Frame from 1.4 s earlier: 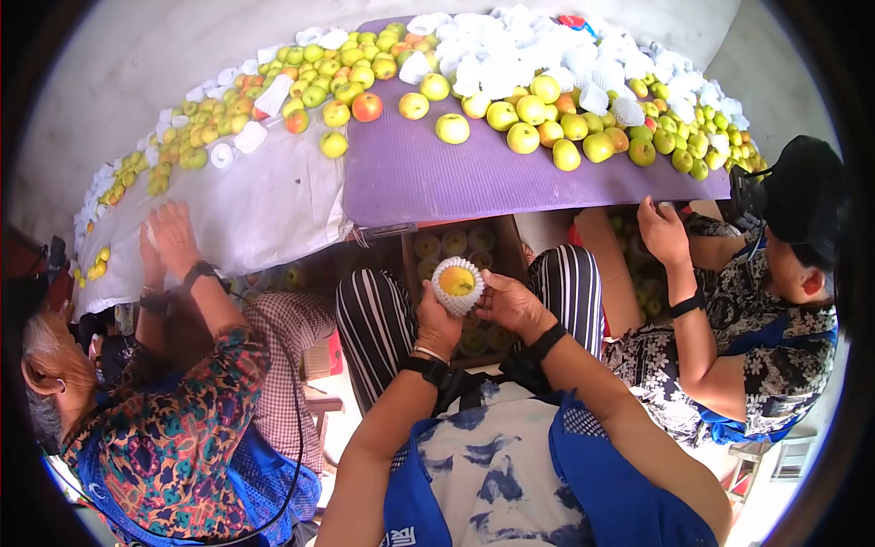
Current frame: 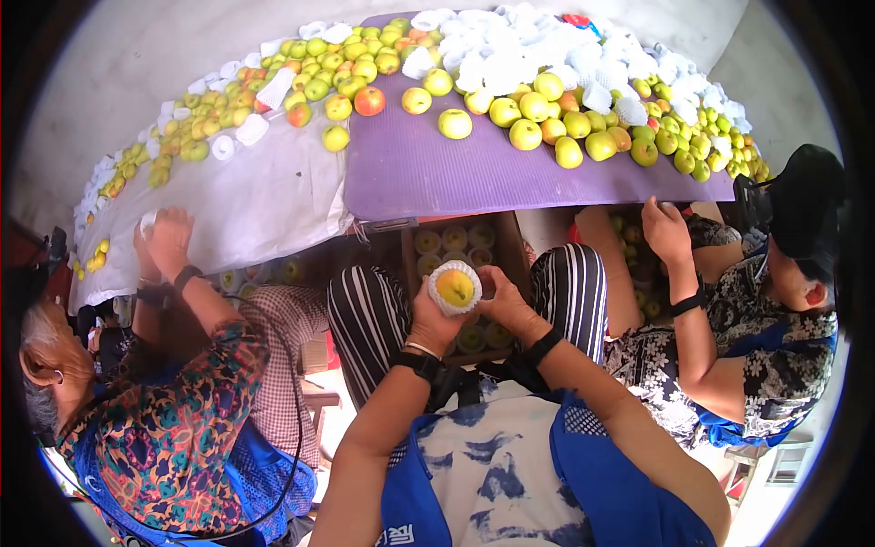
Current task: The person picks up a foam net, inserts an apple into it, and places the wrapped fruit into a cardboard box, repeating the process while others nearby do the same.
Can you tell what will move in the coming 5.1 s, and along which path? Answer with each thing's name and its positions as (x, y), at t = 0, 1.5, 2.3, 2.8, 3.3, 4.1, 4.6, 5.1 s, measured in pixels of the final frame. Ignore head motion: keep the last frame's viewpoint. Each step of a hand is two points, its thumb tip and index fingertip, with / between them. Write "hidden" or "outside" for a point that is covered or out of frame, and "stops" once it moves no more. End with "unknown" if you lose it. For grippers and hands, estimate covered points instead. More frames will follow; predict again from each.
yellow apple wrapped in foam net: (454, 287) (451, 266) hidden hidden hidden hidden hidden hidden
white foam net: (476, 74) (476, 74) (476, 74) (476, 74) (476, 74) (423, 119) (466, 271) (472, 288)
left hand: (428, 274)/(454, 264) (299, 254)/(330, 234) (285, 246)/(321, 232) (296, 241)/(326, 230) (324, 244)/(348, 231) (362, 230)/(381, 221) (451, 267)/(447, 260) (453, 282)/(441, 278)
right hand: (470, 305)/(479, 275) (450, 273)/(451, 254) (417, 280)/(416, 275) (427, 275)/(430, 273) (435, 200)/(438, 203) (446, 101)/(444, 106) (476, 267)/(476, 243) (490, 290)/(485, 274)

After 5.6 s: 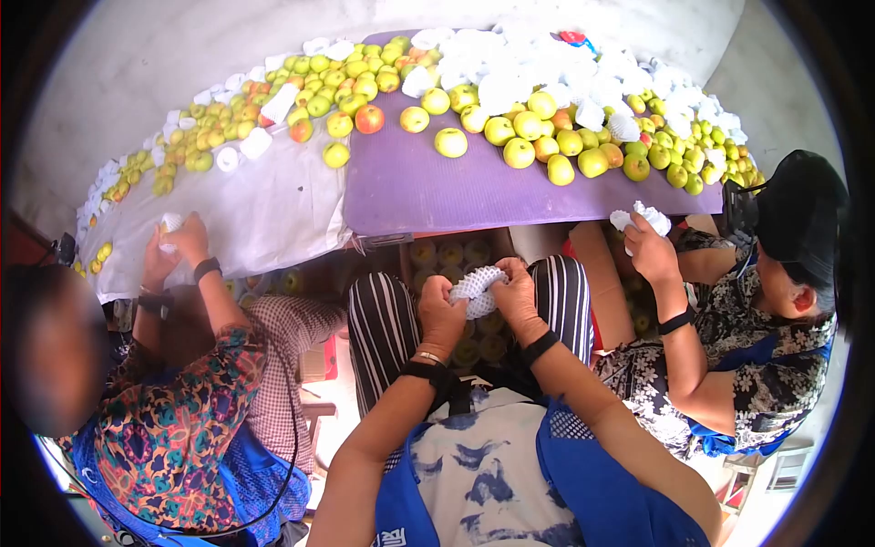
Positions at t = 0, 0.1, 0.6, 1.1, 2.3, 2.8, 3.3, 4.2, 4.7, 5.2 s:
white foam net: (477, 290) (479, 291) (462, 285) (467, 296) (460, 296) (462, 296) (457, 303) hidden hidden hidden
left hand: (460, 296)/(446, 290) (458, 296)/(445, 292) (441, 293)/(434, 296) (441, 293)/(437, 290) (462, 296)/(456, 292) (472, 298)/(463, 278) (461, 296)/(457, 283) (449, 288)/(452, 320) (428, 287)/(435, 322) (420, 283)/(432, 317)
right hand: (496, 281)/(498, 267) (499, 278)/(501, 269) (483, 287)/(484, 261) (481, 279)/(478, 276) (462, 322)/(469, 283) (457, 324)/(450, 308) (454, 340)/(449, 326) (441, 330)/(442, 323) (435, 327)/(436, 313) (441, 326)/(447, 322)

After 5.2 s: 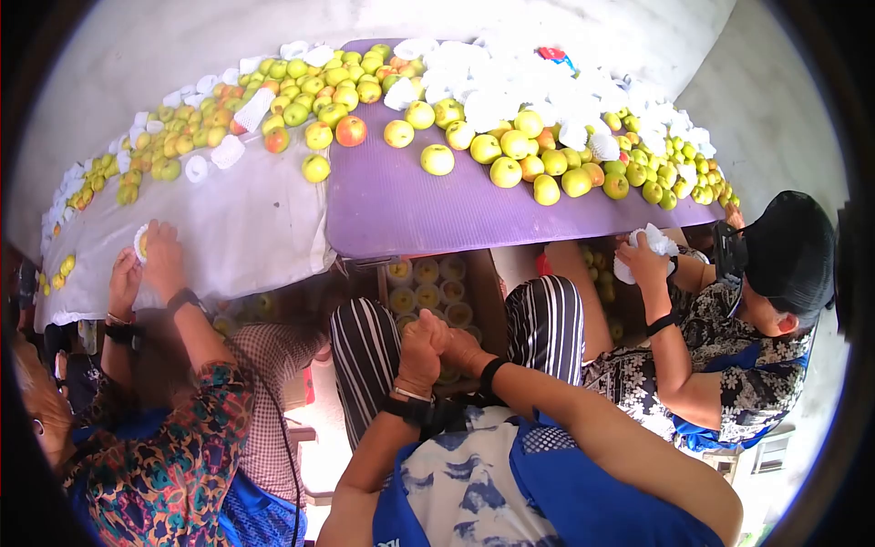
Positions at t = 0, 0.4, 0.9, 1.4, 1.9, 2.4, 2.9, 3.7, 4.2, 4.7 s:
white foam net: hidden (449, 320) (450, 325) (447, 328) (441, 319) (439, 316) (439, 313) (431, 310) (421, 301) (420, 306)
yellow-green apple with red blush: (545, 190) (545, 190) (545, 190) (545, 190) (545, 190) (545, 190) (518, 244) (458, 302) (443, 319) (462, 300)
left hand: (419, 310)/(431, 344) (398, 298)/(417, 297) (435, 324)/(439, 314) (443, 324)/(443, 321) (419, 304)/(420, 305) (417, 302)/(420, 304) (424, 307)/(423, 306) (433, 313)/(434, 312) (415, 306)/(417, 303) (419, 306)/(414, 310)
right hand: (428, 348)/(434, 343) (437, 342)/(444, 338) (438, 344)/(441, 332) (441, 353)/(440, 339) (534, 215)/(541, 208) (538, 190)/(547, 189) (535, 259)/(512, 227) (455, 315)/(457, 282) (455, 322)/(447, 304) (477, 312)/(455, 288)

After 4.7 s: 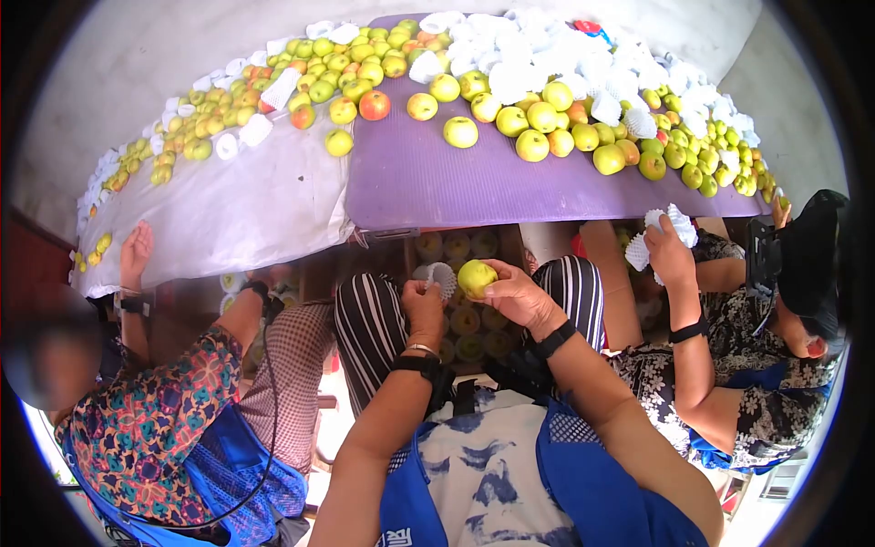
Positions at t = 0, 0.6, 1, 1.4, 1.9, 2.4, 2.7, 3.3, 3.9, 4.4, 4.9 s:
white foam net: (437, 280) (460, 287) (472, 271) (462, 281) (462, 282) (459, 284) (462, 281) (464, 283) (470, 284) (469, 287) (462, 284)
yellow-green apple with red blush: (476, 278) (470, 272) (477, 275) (466, 287) (462, 282) (459, 284) (461, 286) (459, 286) (465, 287) (462, 292) (457, 293)
left hand: (436, 281)/(431, 284) (461, 289)/(456, 289) (461, 293)/(458, 293) (467, 292)/(454, 282) (460, 288)/(446, 275) (458, 289)/(442, 276) (462, 293)/(449, 272) (457, 285)/(456, 272) (451, 281)/(464, 273) (460, 288)/(460, 276) (456, 287)/(455, 279)
right hand: (487, 290)/(470, 265) (477, 282)/(465, 265) (473, 295)/(481, 257) (470, 304)/(470, 266) (479, 279)/(478, 267) (479, 279)/(480, 274) (480, 283)/(477, 275) (490, 267)/(494, 257) (488, 267)/(493, 263) (479, 278)/(478, 267) (466, 297)/(461, 283)

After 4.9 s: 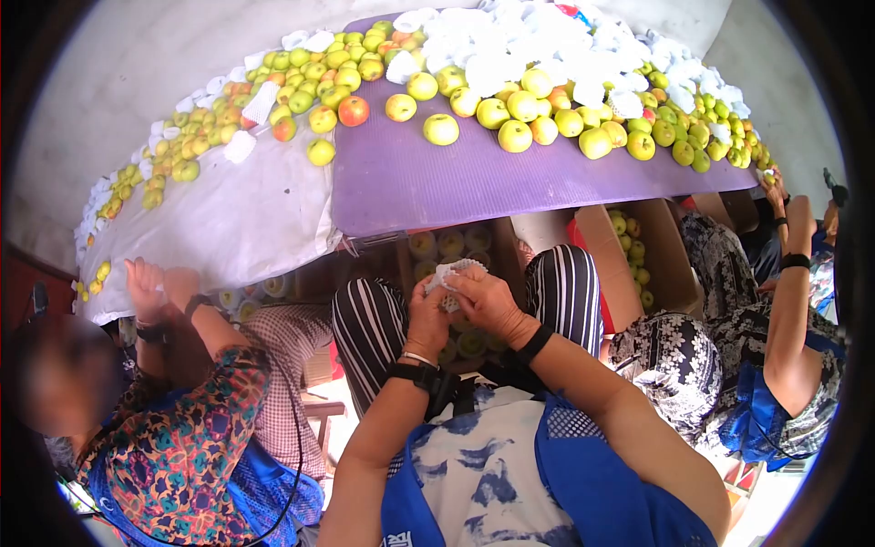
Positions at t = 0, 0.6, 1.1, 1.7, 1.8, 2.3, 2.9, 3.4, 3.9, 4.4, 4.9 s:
white foam net: (453, 280) (444, 273) (453, 278) (463, 293) (464, 294) (452, 287) (465, 267) (455, 273) (451, 270) (451, 279) (442, 282)
yellow-green apple with red blush: (448, 290) (447, 269) (454, 276) (466, 294) (467, 293) (452, 282) (471, 268) (467, 268) (464, 271) (456, 279) (444, 282)
left hand: (448, 284)/(446, 276) (423, 279)/(444, 266) (430, 282)/(443, 262) (443, 292)/(456, 273) (443, 291)/(457, 273) (425, 281)/(451, 272) (446, 281)/(447, 287) (437, 279)/(440, 278) (445, 275)/(452, 265) (452, 282)/(448, 265) (446, 285)/(437, 278)
right hand: (458, 293)/(451, 280) (455, 309)/(452, 298) (469, 278)/(475, 247) (478, 264)/(472, 269) (479, 263)/(472, 269) (464, 286)/(466, 257) (462, 289)/(474, 249) (466, 281)/(466, 252) (459, 288)/(465, 251) (472, 267)/(468, 260) (461, 290)/(463, 262)

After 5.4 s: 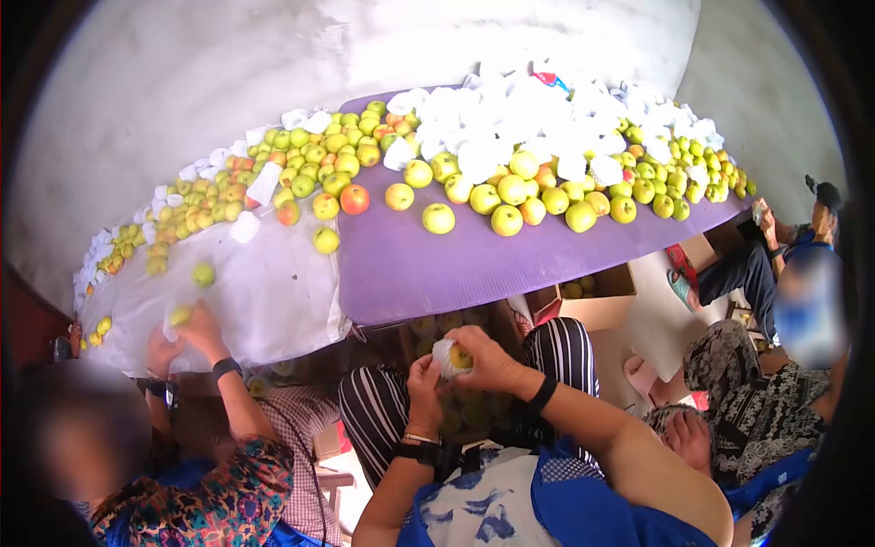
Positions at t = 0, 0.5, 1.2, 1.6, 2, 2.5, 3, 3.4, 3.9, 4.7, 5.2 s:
white foam net: (450, 358) (434, 317) hidden hidden hidden hidden hidden hidden hidden hidden hidden
yellow-green apple with red blush: (458, 357) (442, 312) hidden hidden hidden hidden hidden hidden hidden hidden hidden
white foam net: (477, 161) (477, 161) (477, 161) (477, 161) (477, 161) (477, 161) (477, 161) (477, 161) (474, 160) (459, 360) (454, 376)
left hand: (434, 363)/(437, 358) (397, 360)/(411, 361) (394, 364)/(404, 363) (411, 358)/(416, 358) (421, 358)/(427, 358) (426, 358)/(435, 360) (439, 365)/(448, 373) (439, 364)/(448, 369) (446, 356)/(454, 362) (461, 371)/(462, 357) (463, 386)/(466, 372)
right hand: (456, 374)/(449, 336) (440, 333)/(436, 295) (450, 336)/(460, 318) (406, 358)/(411, 343) (416, 362)/(418, 347) (454, 353)/(454, 345) (497, 338)/(494, 334) (488, 197)/(488, 183) (484, 157)/(489, 142) (475, 364)/(472, 362) (463, 379)/(463, 363)

